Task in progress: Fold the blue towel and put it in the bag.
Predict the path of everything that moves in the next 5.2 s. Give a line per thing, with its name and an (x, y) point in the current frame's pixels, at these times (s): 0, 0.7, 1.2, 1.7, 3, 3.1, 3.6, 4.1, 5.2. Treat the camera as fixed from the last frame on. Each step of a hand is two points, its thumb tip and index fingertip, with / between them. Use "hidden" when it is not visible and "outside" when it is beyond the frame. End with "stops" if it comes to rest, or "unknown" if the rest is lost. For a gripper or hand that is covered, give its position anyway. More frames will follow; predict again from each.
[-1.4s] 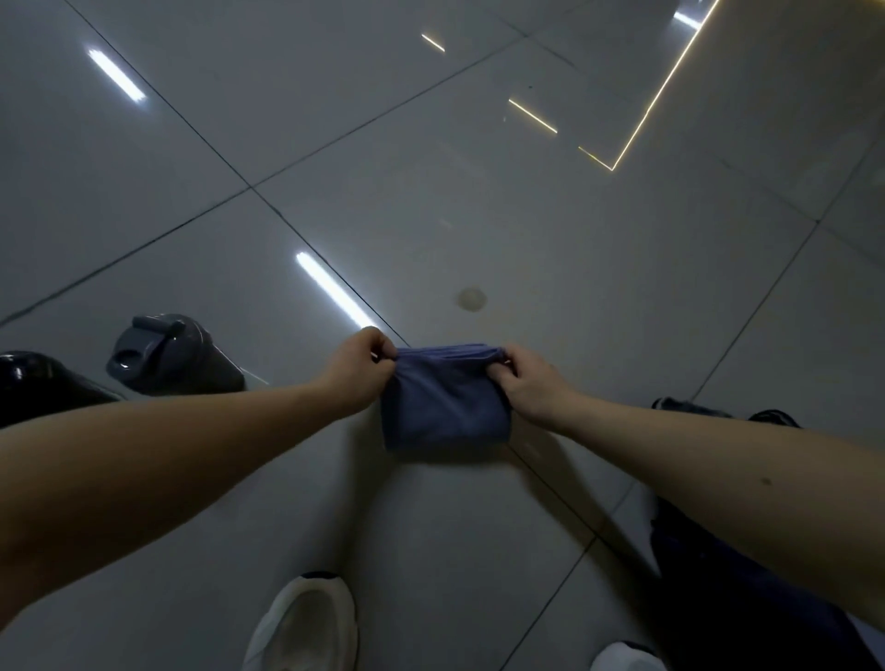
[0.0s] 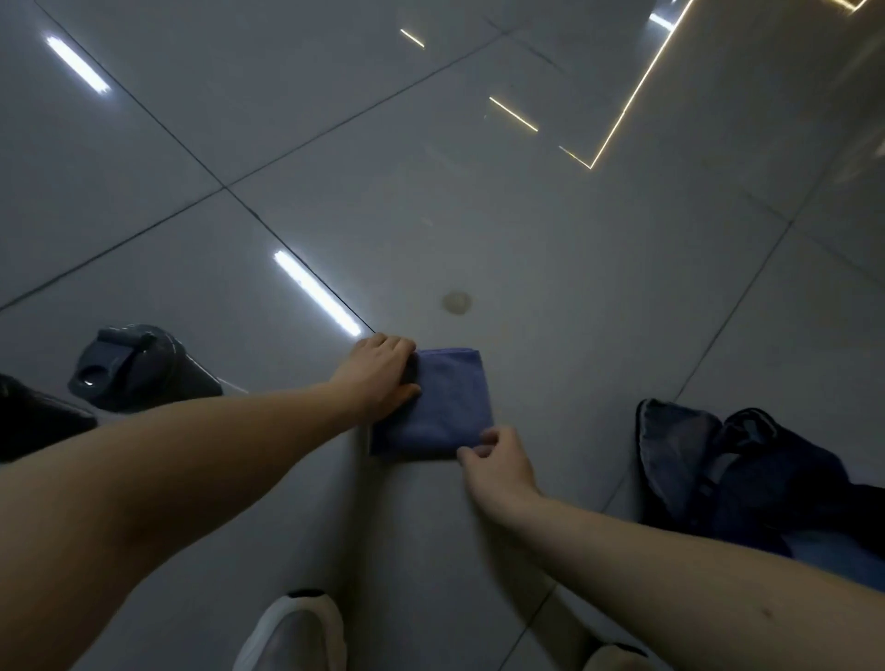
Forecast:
blue towel: (434, 403) (457, 396) (754, 387) outside outside outside outside outside outside
navy duffel bag: (774, 498) (774, 498) (774, 498) (774, 498) outside outside outside outside outside
left hand: (421, 385)/(411, 349) (428, 384)/(419, 363) (767, 354)/(776, 297) outside outside/(856, 665) outside/(867, 669) outside outside/(826, 636) (786, 526)/(773, 519)
right hand: (458, 451)/(475, 443) (462, 403)/(476, 411) (820, 319)/(767, 343) outside outside outside outside outside (847, 585)/(819, 523)

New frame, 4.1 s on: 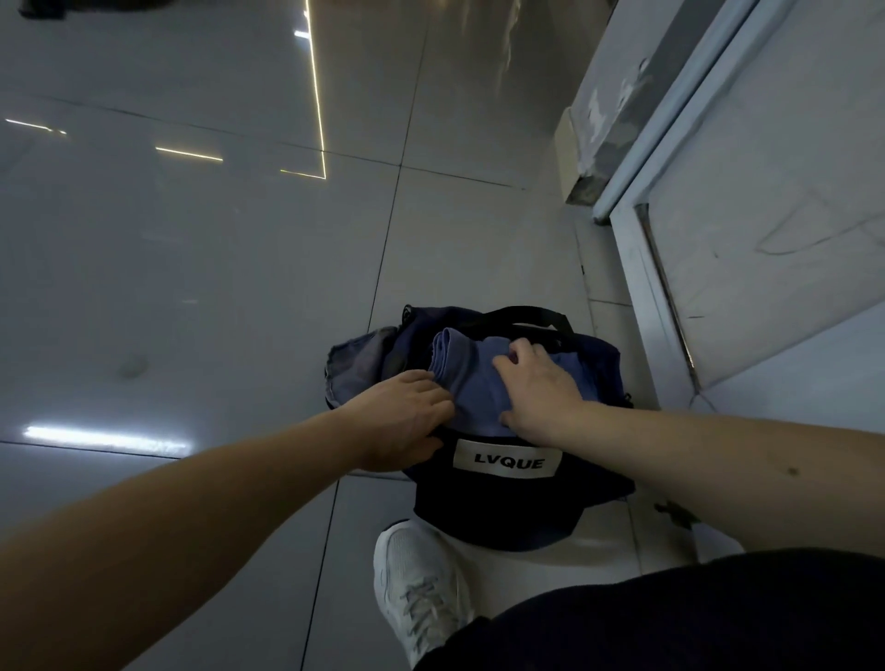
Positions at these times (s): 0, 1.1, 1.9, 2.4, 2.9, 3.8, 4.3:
blue towel: (473, 380) (463, 395) (462, 394) (456, 400) (459, 398) (352, 319) (352, 319)
navy duffel bag: (498, 432) (496, 427) (495, 426) (495, 427) (493, 427) (488, 388) (403, 362)
left hand: (443, 438)/(440, 419) (410, 370)/(407, 371) (407, 351)/(401, 363) (413, 345)/(406, 353) (414, 351)/(408, 358) (368, 341)/(369, 335) (276, 366)/(273, 366)
right hand: (500, 414)/(498, 362) (438, 381)/(428, 354) (426, 357)/(429, 348) (442, 393)/(421, 377) (456, 378)/(435, 365) (610, 318)/(609, 327) (479, 260)/(480, 266)

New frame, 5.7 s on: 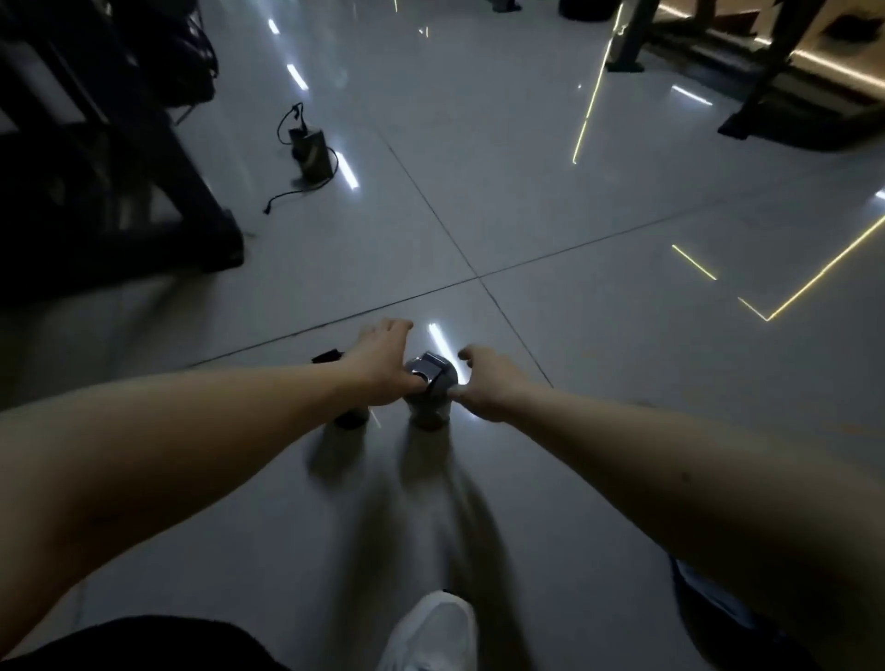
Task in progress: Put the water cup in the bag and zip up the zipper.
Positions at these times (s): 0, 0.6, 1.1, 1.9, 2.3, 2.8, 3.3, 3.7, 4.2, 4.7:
navy duffel bag: (740, 616) (740, 616) (740, 616) outside outside outside outside outside outside outside
gray shaker bottle: (430, 385) (423, 386) (612, 410) (749, 508) (744, 494) (788, 523) (823, 525) (817, 529) (821, 514) (844, 505)
left hand: (425, 383)/(407, 322) (441, 401)/(422, 357) (643, 445)/(630, 378) (812, 553)/(761, 472) (802, 530)/(746, 458) (846, 578)/(787, 490) (869, 567)/(822, 505) (841, 566)/(812, 485) (836, 551)/(831, 461) (851, 542)/(863, 483)
right hand: (450, 389)/(463, 352) (454, 398)/(460, 355) (720, 458)/(704, 428) (813, 512)/(852, 535) (841, 533)/(855, 553) outside (881, 530)/outside (870, 563)/outside (864, 514)/(871, 522) (870, 508)/outside

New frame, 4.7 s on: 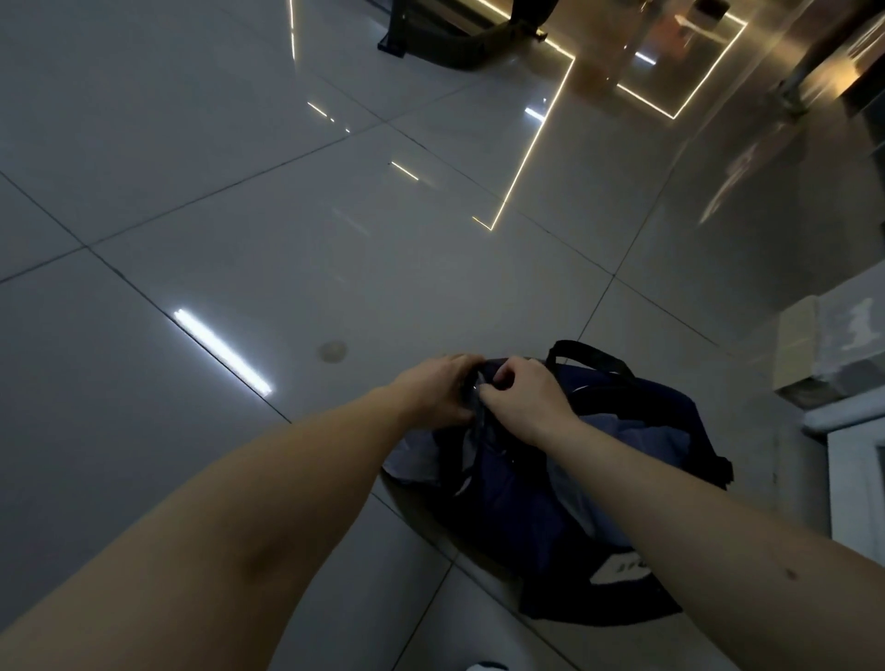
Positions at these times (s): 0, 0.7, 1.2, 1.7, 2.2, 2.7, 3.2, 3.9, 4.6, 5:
gray shaker bottle: (481, 380) (487, 383) hidden hidden hidden hidden hidden (469, 408) stops
black water bottle: outside outside outside outside outside outside (257, 343) (450, 398) (434, 404) (454, 416)
left hand: (477, 415)/(483, 360) (480, 409)/(483, 361) (414, 404)/(426, 353) outside/(2, 347) outside outside (237, 372)/(207, 313) (474, 446)/(437, 399) (456, 444)/(421, 404) (479, 466)/(440, 414)
right hand: (477, 383)/(496, 383) (477, 414)/(498, 365) (447, 382)/(481, 343) (85, 425)/(130, 358) outside outside (266, 357)/(246, 316) (498, 441)/(496, 425) (475, 434)/(492, 434) (494, 439)/(498, 436)

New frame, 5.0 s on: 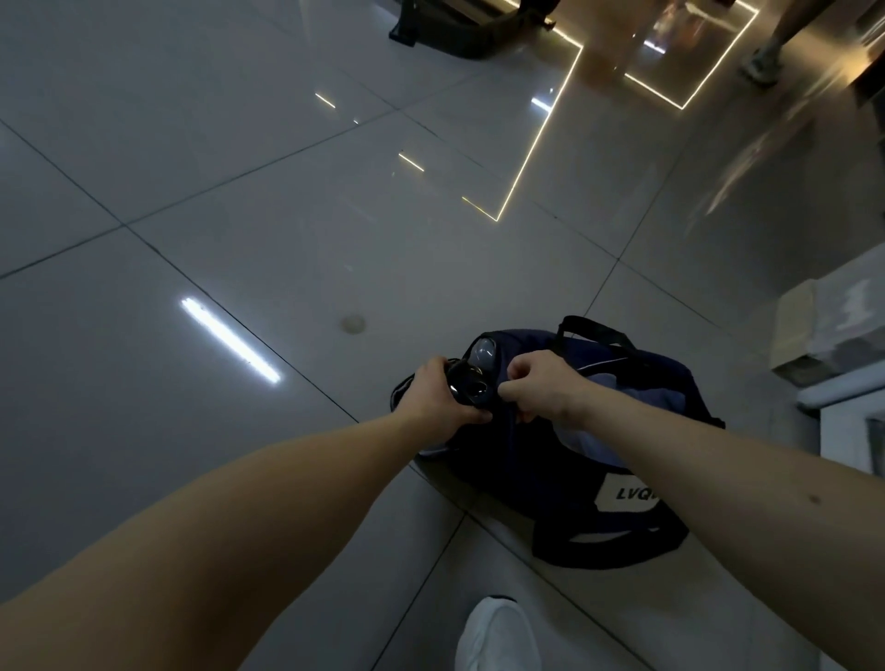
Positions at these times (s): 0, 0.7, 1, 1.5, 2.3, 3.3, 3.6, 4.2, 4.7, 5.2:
navy duffel bag: (567, 445) (562, 446) (560, 449) (567, 452) (570, 448) (575, 444) (564, 444) (505, 449) (507, 458) (515, 456)
black water bottle: (467, 383) (465, 381) (466, 382) (478, 392) (483, 394) hidden hidden hidden hidden hidden
left hand: (493, 419)/(457, 375) (478, 414)/(460, 367) (472, 411)/(465, 372) (492, 429)/(473, 380) (494, 421)/(474, 393) (481, 389)/(475, 403) (445, 366)/(445, 380) (386, 339)/(381, 351) (442, 328)/(428, 312) (591, 425)/(586, 415)
right hand: (506, 394)/(510, 390) (511, 394)/(498, 379) (515, 394)/(503, 392) (517, 399)/(503, 411) (499, 382)/(503, 382) (513, 353)/(523, 368) (502, 365)/(520, 354) (488, 367)/(474, 352) (581, 377)/(559, 360) (664, 486)/(663, 471)

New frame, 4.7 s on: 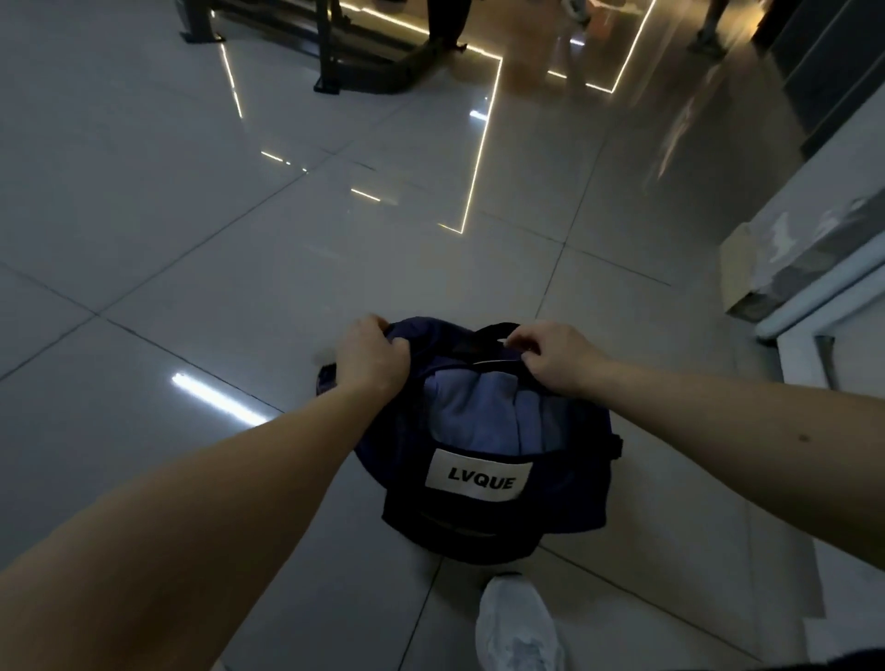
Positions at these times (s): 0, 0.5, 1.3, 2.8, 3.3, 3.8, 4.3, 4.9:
navy duffel bag: (477, 440) (487, 438) (491, 431) (489, 428) (487, 430) (491, 428) (494, 433) (493, 436)
left hand: (396, 337)/(383, 327) (546, 394)/(542, 387) (606, 441)/(608, 427) (609, 435)/(608, 419) (592, 427)/(592, 432) (606, 421)/(604, 413) (586, 412)/(575, 411) (553, 408)/(546, 405)
right hand: (528, 354)/(508, 344) (626, 434)/(624, 422) (624, 454)/(622, 443) (618, 449)/(620, 435) (624, 449)/(621, 440) (616, 443)/(619, 449) (615, 448)/(627, 448) (596, 438)/(596, 431)

